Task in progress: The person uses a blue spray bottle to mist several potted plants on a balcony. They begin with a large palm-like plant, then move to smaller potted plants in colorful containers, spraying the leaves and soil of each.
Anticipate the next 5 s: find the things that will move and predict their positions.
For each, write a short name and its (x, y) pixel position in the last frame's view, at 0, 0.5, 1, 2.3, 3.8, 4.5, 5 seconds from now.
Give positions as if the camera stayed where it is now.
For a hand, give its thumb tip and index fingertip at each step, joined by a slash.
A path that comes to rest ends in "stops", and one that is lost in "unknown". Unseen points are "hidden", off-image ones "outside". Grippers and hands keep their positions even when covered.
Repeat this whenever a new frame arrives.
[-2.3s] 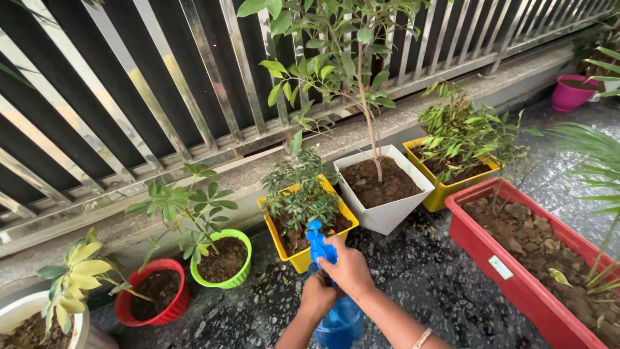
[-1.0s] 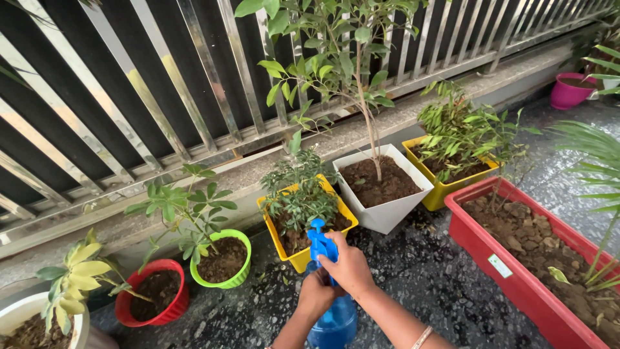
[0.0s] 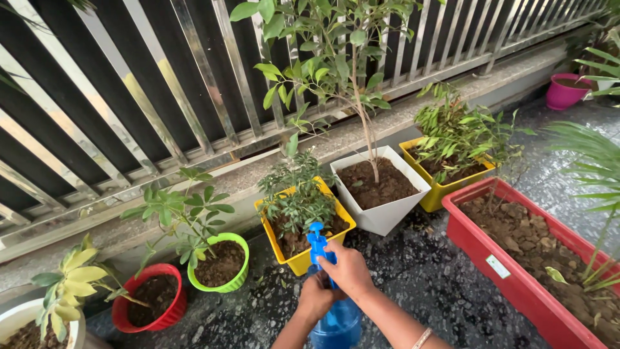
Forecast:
left hand: (345, 295)/(341, 277) (345, 296)/(342, 278) (345, 295)/(341, 277) (345, 297)/(343, 279) (347, 298)/(336, 286) stops

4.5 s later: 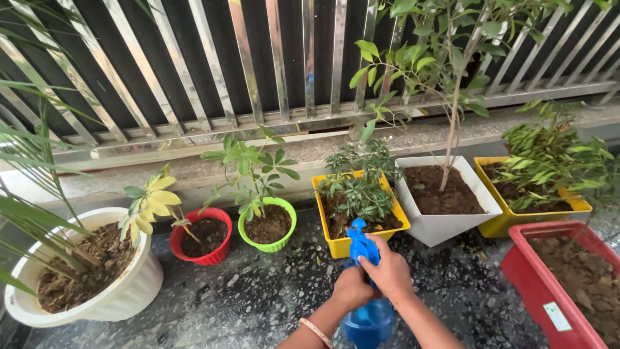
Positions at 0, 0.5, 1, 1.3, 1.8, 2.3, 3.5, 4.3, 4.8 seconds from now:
blue spray bottle: (365, 290) (363, 287) (366, 289) (363, 289) (368, 292) (352, 289) (354, 283) stops
left hand: (381, 296)/(372, 282) (382, 295)/(373, 277) (384, 295)/(374, 284) (382, 297)/(373, 279) (381, 295)/(369, 284) (359, 281)/(356, 277) stops
right hand: (361, 257)/(369, 236) (361, 256)/(370, 244) (361, 256)/(369, 245) (360, 257)/(369, 244) (364, 250)/(377, 233) (348, 248)/(356, 234) (346, 248)/(358, 234) (346, 250)/(357, 234) (344, 249)/(355, 240)

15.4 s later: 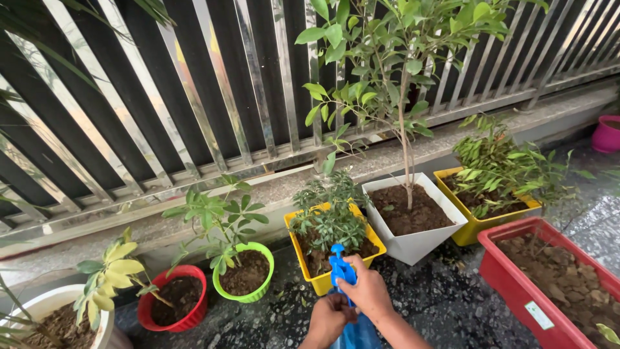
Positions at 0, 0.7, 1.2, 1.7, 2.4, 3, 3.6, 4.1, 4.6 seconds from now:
blue spray bottle: (351, 305) (350, 303) (344, 316) (341, 312) stops
left hand: (358, 310)/(353, 309) (358, 308)/(353, 307) (329, 269)/(331, 291) (335, 273)/(337, 284) (334, 275)/(340, 276) (328, 272)/(338, 278) stops
right hand: (339, 280)/(346, 262) (338, 279)/(346, 267) (332, 293)/(340, 257) (336, 296)/(346, 250) (336, 295)/(341, 250) (333, 298)/(337, 255) stops

